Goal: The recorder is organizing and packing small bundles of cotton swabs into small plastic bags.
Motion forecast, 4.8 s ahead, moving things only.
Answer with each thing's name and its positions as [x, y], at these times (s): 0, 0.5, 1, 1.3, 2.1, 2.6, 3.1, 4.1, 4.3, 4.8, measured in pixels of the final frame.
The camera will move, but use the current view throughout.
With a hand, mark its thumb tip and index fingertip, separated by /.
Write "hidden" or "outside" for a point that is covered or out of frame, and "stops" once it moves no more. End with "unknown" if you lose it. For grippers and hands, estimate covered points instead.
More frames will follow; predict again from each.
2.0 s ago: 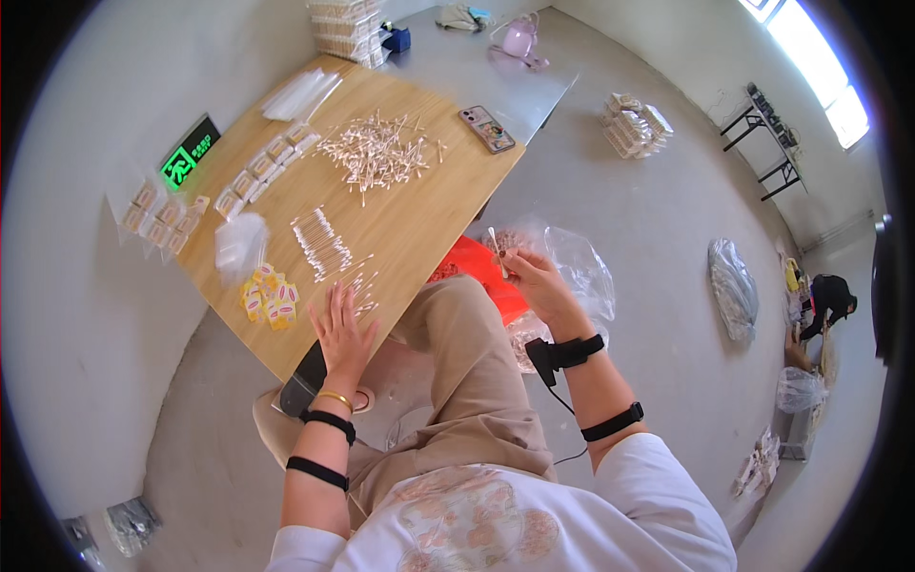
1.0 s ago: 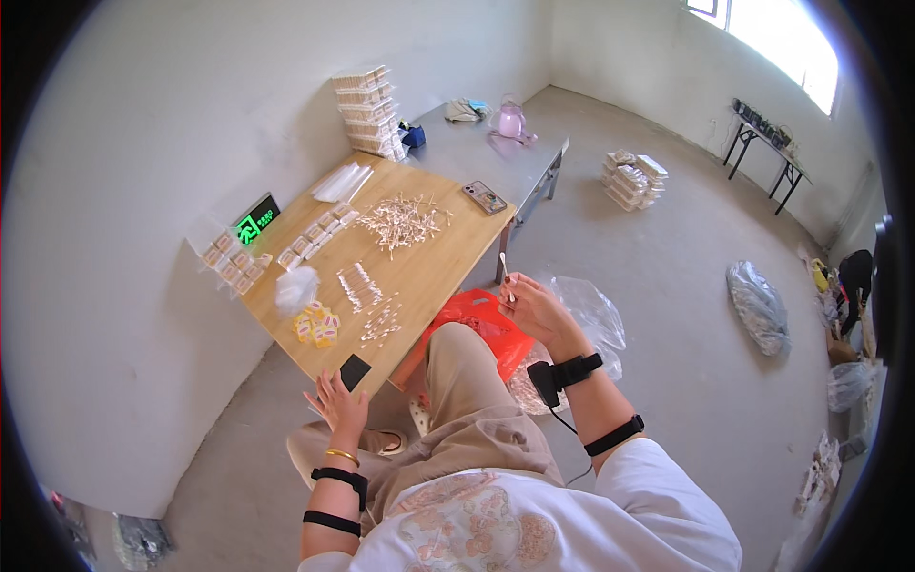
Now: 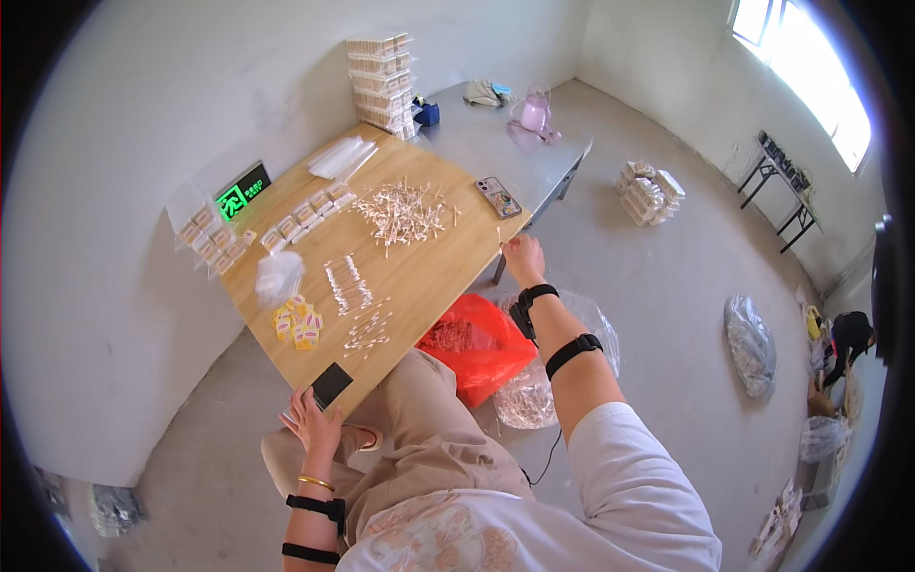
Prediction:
single cotton swab: [500, 239] [467, 200] [467, 200] [467, 200] [443, 207] [474, 214] [481, 211] [492, 214] stops
left hand: [337, 413]/[309, 391] [341, 412]/[314, 388] [356, 408]/[341, 397] [380, 400]/[362, 394] [377, 418]/[357, 408] [381, 411]/[361, 402] [382, 412]/[362, 404] [380, 423]/[363, 412] [384, 418]/[367, 409] [388, 408]/[369, 399]
right hand: [501, 246]/[511, 248] [502, 318]/[504, 320] [492, 289]/[495, 289] [476, 245]/[479, 241] [451, 220]/[461, 215] [496, 238]/[500, 232] [485, 239]/[485, 226] [495, 207]/[515, 193] [495, 195]/[520, 179] [418, 313]/[411, 301]

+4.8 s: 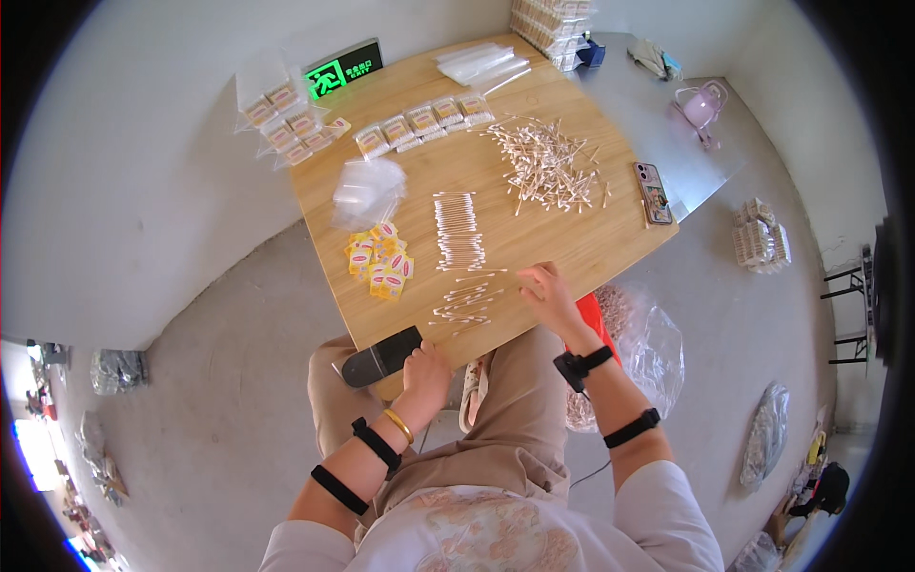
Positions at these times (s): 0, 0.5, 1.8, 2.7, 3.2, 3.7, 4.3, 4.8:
left hand: [449, 379]/[432, 363] [463, 368]/[463, 335] [462, 367]/[448, 330] [468, 351]/[458, 309] [470, 348]/[455, 306] [474, 350]/[457, 305] [480, 339]/[463, 292] [483, 337]/[468, 290]
right hand: [523, 290]/[520, 273] [495, 280]/[482, 272] [482, 311]/[484, 302] [470, 290]/[471, 289] [495, 310]/[494, 301] [491, 310]/[493, 305] [512, 284]/[511, 251] [482, 299]/[474, 263]

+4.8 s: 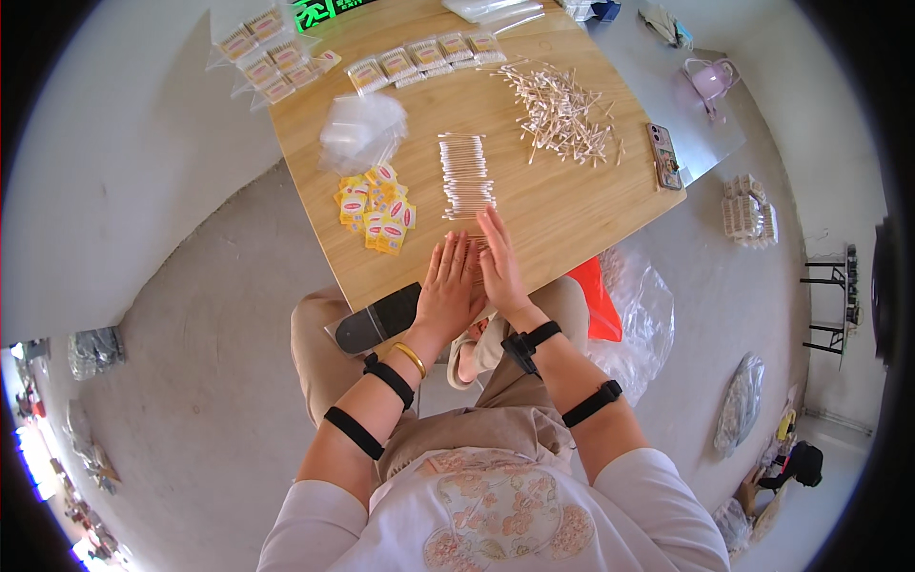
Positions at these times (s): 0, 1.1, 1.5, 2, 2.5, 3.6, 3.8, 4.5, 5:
single cotton swab: hidden hidden hidden hidden [467, 261] [470, 400] [470, 411] [472, 477] [489, 502]
left hand: [487, 293]/[472, 242] [449, 300]/[420, 254] [438, 262]/[434, 253] [441, 254]/[437, 251] [442, 256]/[436, 254] [454, 400]/[444, 395] [451, 416]/[444, 408] [465, 482]/[457, 470] [463, 506]/[462, 502]
right hand: [488, 252]/[482, 213] [509, 262]/[501, 231] [492, 273]/[474, 251] [497, 281]/[477, 256] [504, 257]/[504, 234] [493, 404]/[490, 401] [491, 416]/[487, 410] [504, 473]/[499, 478] [512, 508]/[508, 500]

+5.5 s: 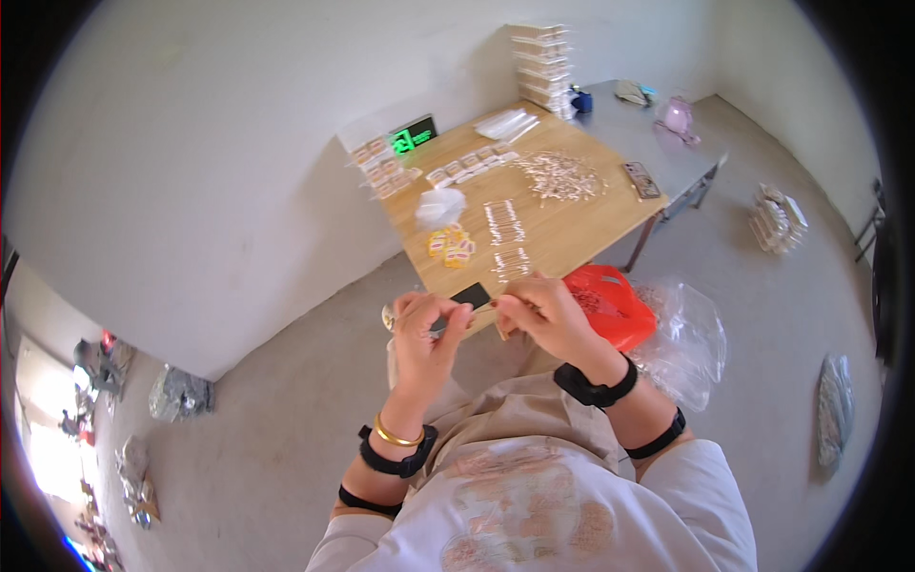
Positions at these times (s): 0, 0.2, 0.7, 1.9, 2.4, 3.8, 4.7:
single cotton swab: [482, 309] [453, 315] [474, 315] hidden hidden hidden hidden
left hand: [462, 309]/[458, 320] [442, 312]/[441, 325] [463, 311]/[460, 330] [476, 336]/[475, 331] [499, 319]/[489, 305] [505, 314]/[488, 289] [506, 320]/[486, 281]
right hand: [495, 301]/[508, 323] [471, 312]/[483, 315] [486, 313]/[493, 308] [586, 281]/[591, 278] [534, 285]/[531, 282] [525, 289]/[526, 283] [521, 286]/[518, 280]

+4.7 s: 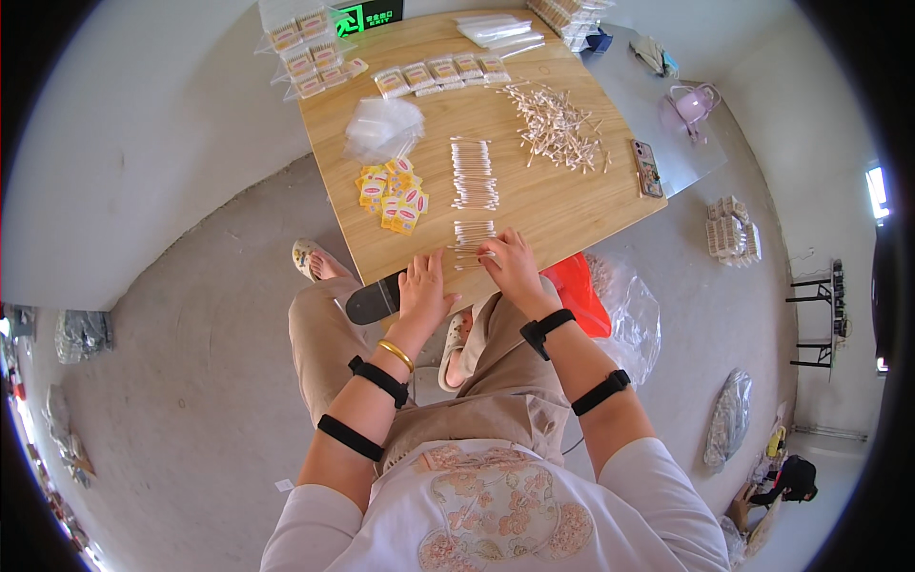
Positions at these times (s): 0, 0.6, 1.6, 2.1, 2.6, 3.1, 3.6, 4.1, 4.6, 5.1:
right hand: [484, 262]/[481, 255] [480, 258]/[478, 252] [480, 259]/[479, 254] [487, 249]/[479, 247] [487, 251]/[478, 250] [483, 258]/[475, 259] [482, 259]/[474, 258] [490, 251]/[481, 247] [486, 247]/[479, 244] [485, 242]/[476, 237]

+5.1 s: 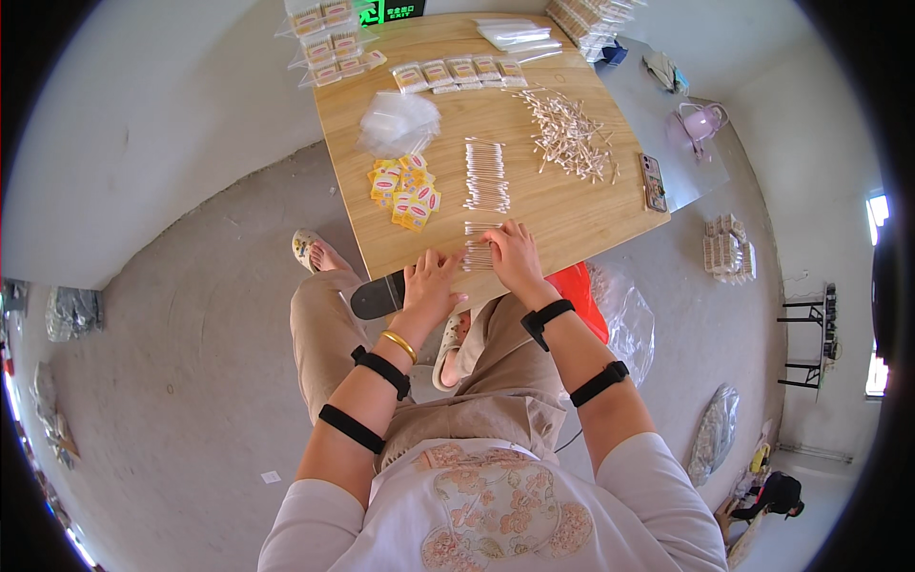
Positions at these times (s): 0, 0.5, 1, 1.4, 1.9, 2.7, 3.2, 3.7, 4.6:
small bunch of cotton swabs: [480, 246] [479, 248] [480, 249] [479, 251] [480, 255] [478, 258] [467, 259] stops
right hand: [493, 244]/[484, 239] [493, 236]/[484, 231] [493, 237]/[484, 234] [491, 237]/[484, 237] [497, 234]/[487, 228] [491, 268]/[499, 235] [460, 280]/[483, 235] stops

